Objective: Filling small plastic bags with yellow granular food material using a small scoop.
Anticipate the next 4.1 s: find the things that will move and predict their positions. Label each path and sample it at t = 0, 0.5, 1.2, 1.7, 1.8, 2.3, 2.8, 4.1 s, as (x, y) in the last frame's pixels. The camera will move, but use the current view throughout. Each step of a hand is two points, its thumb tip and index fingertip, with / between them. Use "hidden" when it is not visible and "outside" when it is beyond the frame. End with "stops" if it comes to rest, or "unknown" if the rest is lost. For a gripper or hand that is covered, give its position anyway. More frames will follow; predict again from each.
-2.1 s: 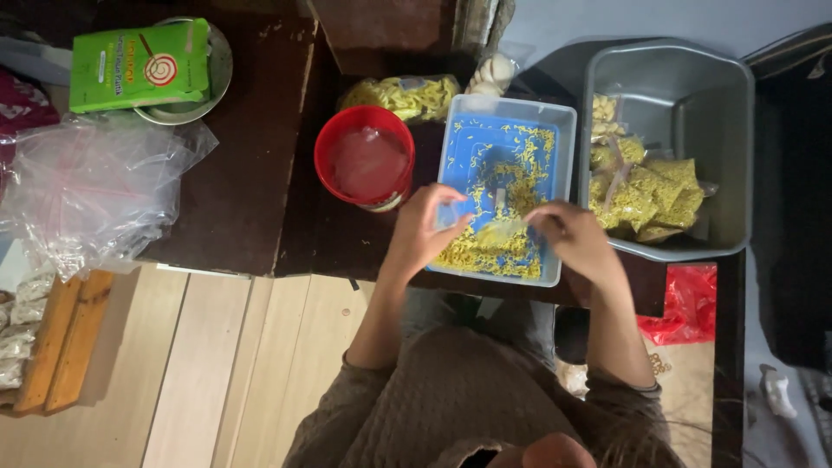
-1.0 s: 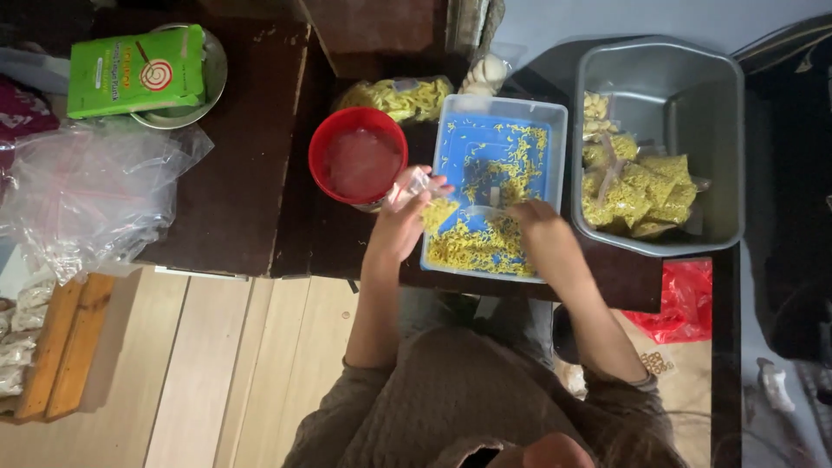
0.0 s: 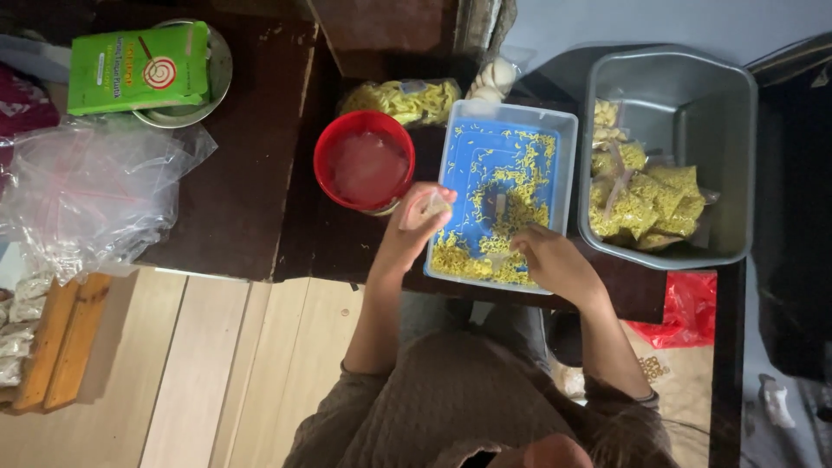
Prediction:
small clear plastic spoon: (504, 255) (531, 224) (508, 205) (483, 243) (478, 249) (478, 246) (511, 219) (524, 231)
small clear zip bag: (429, 208) (478, 229) (460, 207) (431, 212) (427, 209) (414, 211) (439, 207) (426, 201)
left hand: (452, 214)/(448, 192) (493, 228)/(491, 209) (479, 209)/(469, 190) (442, 198)/(443, 178) (444, 199)/(443, 178) (445, 212)/(440, 184) (464, 215)/(464, 181) (448, 195)/(448, 176)
right hand: (523, 244)/(511, 245) (578, 222)/(559, 220) (550, 215)/(538, 211) (507, 235)/(500, 232) (505, 235)/(499, 232) (495, 237)/(489, 238) (542, 219)/(530, 213) (536, 232)/(531, 231)

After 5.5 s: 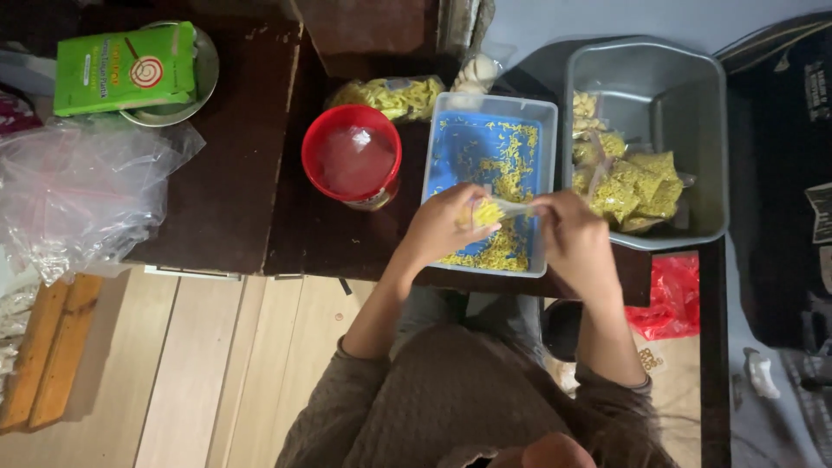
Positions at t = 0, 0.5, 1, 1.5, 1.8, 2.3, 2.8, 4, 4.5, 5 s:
small clear plastic spoon: (504, 209) (498, 190) (463, 244) (481, 215) (503, 198) (490, 199) (475, 240) (516, 243) (463, 237) (460, 234)
small clear zip bag: (473, 213) (442, 208) (403, 203) (427, 206) (454, 199) (455, 197) (410, 199) (413, 208) (406, 206) (397, 204)
left hand: (490, 230)/(484, 199) (451, 198)/(455, 181) (405, 191)/(412, 170) (453, 207)/(441, 190) (472, 204)/(460, 186) (478, 195)/(460, 173) (414, 183)/(412, 165) (433, 201)/(426, 174) (426, 200)/(418, 176) (422, 200)/(414, 179)
right hand: (546, 211)/(530, 207) (546, 205)/(529, 193) (480, 236)/(472, 238) (519, 217)/(503, 210) (552, 206)/(534, 199) (516, 224)/(507, 215) (505, 235)/(489, 229) (545, 229)/(542, 230) (491, 238)/(477, 233) (480, 226)/(470, 225)

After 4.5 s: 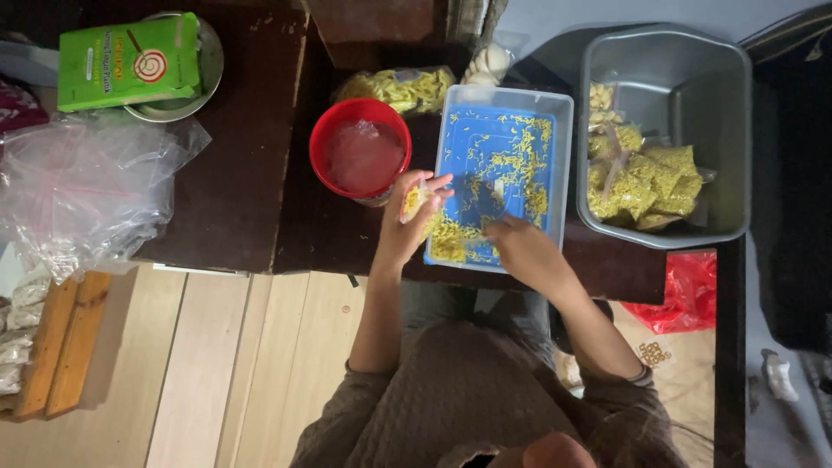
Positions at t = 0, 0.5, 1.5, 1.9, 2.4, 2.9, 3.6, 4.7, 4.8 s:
small clear plastic spoon: (473, 235) (471, 232) (478, 233) (514, 196) (496, 196) (494, 237) (485, 227) (475, 245) (477, 241)
small clear zip bag: (416, 204) (407, 202) (423, 207) (462, 200) (471, 197) (408, 194) (414, 198) (418, 203) (422, 204)
left hand: (436, 198)/(428, 173) (432, 198)/(424, 176) (451, 212)/(445, 189) (484, 209)/(471, 181) (494, 203)/(483, 169) (416, 180)/(415, 161) (441, 197)/(433, 174) (445, 205)/(438, 183) (451, 206)/(443, 181)
right hand: (502, 237)/(487, 231) (491, 224)/(480, 223) (502, 225)/(491, 224) (558, 199)/(540, 192) (531, 218)/(515, 205) (523, 229)/(512, 229) (509, 219)/(502, 225) (498, 240)/(491, 237) (501, 238)/(493, 235)

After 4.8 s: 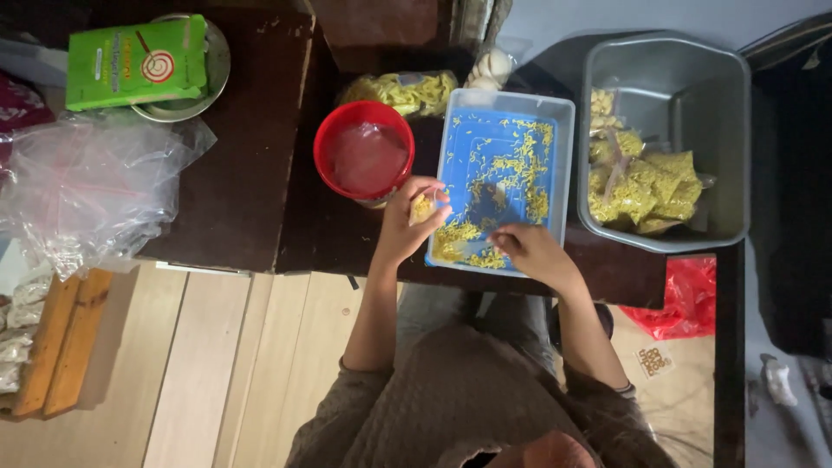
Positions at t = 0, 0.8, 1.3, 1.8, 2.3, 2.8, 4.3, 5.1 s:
small clear plastic spoon: (477, 244) (496, 203) (514, 194) (475, 238) (485, 244) (511, 206) (507, 253) (507, 253)
small clear zip bag: (424, 207) (475, 198) (469, 193) (434, 205) (443, 210) (443, 203) (493, 222) (500, 226)
left hand: (452, 209)/(444, 185) (482, 209)/(482, 171) (484, 191)/(479, 169) (420, 181)/(432, 169) (469, 217)/(459, 174) (472, 206)/(456, 190) (507, 220)/(497, 218) (496, 214)/(498, 216)
right hand: (501, 241)/(493, 238) (530, 224)/(512, 210) (553, 229)/(543, 216) (500, 233)/(481, 231) (506, 236)/(497, 241) (556, 210)/(537, 206) (513, 215)/(515, 214) (512, 219)/(515, 220)

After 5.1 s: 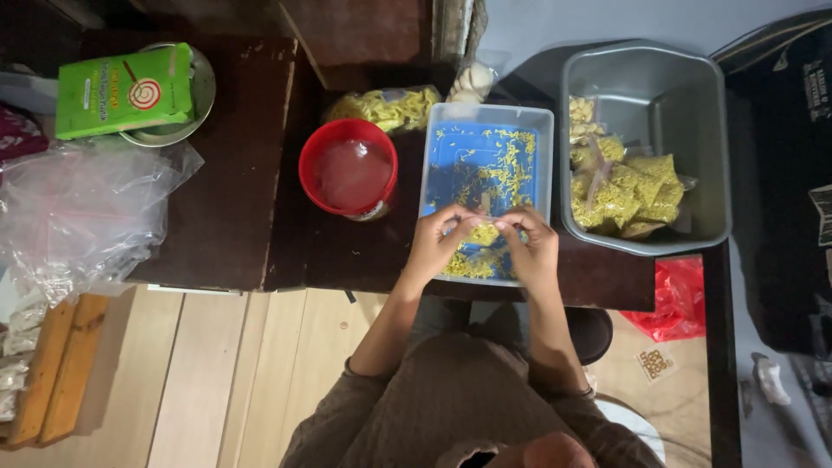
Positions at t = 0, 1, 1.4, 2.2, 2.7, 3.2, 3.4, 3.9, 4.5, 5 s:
small clear plastic spoon: (490, 256) (490, 256) (490, 256) (490, 256) (484, 248) (475, 209) (475, 202) (454, 248) (462, 245) (467, 242)
small clear zip bag: (481, 230) (480, 232) (484, 234) (606, 198) stops
small clear zip bag: hidden hidden hidden hidden (355, 145) (361, 147) (365, 142) (405, 186) (403, 199) (397, 209)
left hand: (477, 218)/(479, 220) (472, 222)/(465, 224) (472, 224)/(468, 223) (431, 190)/(426, 176) (352, 159)/(342, 138) (347, 146)/(348, 138) (355, 144)/(356, 120) (417, 197)/(401, 193) (404, 200)/(396, 179) (426, 207)/(410, 176)
right hand: (493, 222)/(496, 223) (493, 227)/(499, 228) (500, 227)/(508, 228) (533, 222)/(527, 226) (509, 238)/(509, 242) (494, 218)/(502, 215) (483, 213)/(482, 214) (462, 246)/(458, 249) (473, 239)/(464, 238) (478, 236)/(468, 235)

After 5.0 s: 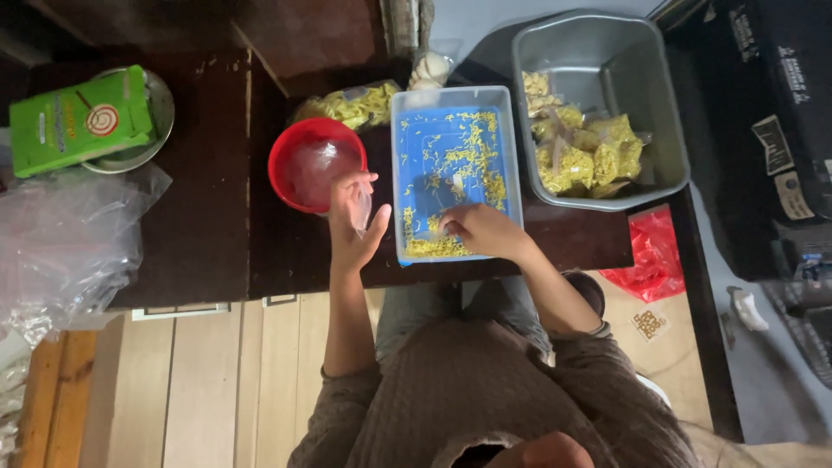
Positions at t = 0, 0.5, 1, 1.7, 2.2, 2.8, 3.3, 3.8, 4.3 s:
small clear plastic spoon: (438, 233) (451, 195) (465, 180) (448, 186) (448, 196) (434, 242) (433, 216) (452, 182) (440, 182)
small clear zip bag: (361, 209) (404, 195) (431, 183) (444, 191) (378, 189) (367, 206) (382, 202) (424, 199) (428, 199)
left hand: (390, 203)/(370, 174) (423, 194)/(410, 166) (446, 192)/(434, 153) (456, 193)/(450, 162) (386, 173)/(386, 157) (390, 196)/(383, 183) (410, 201)/(398, 181) (445, 204)/(434, 184) (451, 207)/(448, 188)
right hand: (450, 225)/(441, 225) (478, 191)/(466, 189) (498, 173)/(484, 171) (466, 183)/(460, 189) (476, 199)/(467, 197) (457, 240)/(452, 239) (465, 213)/(458, 206) (496, 183)/(479, 175) (481, 178)/(462, 173)

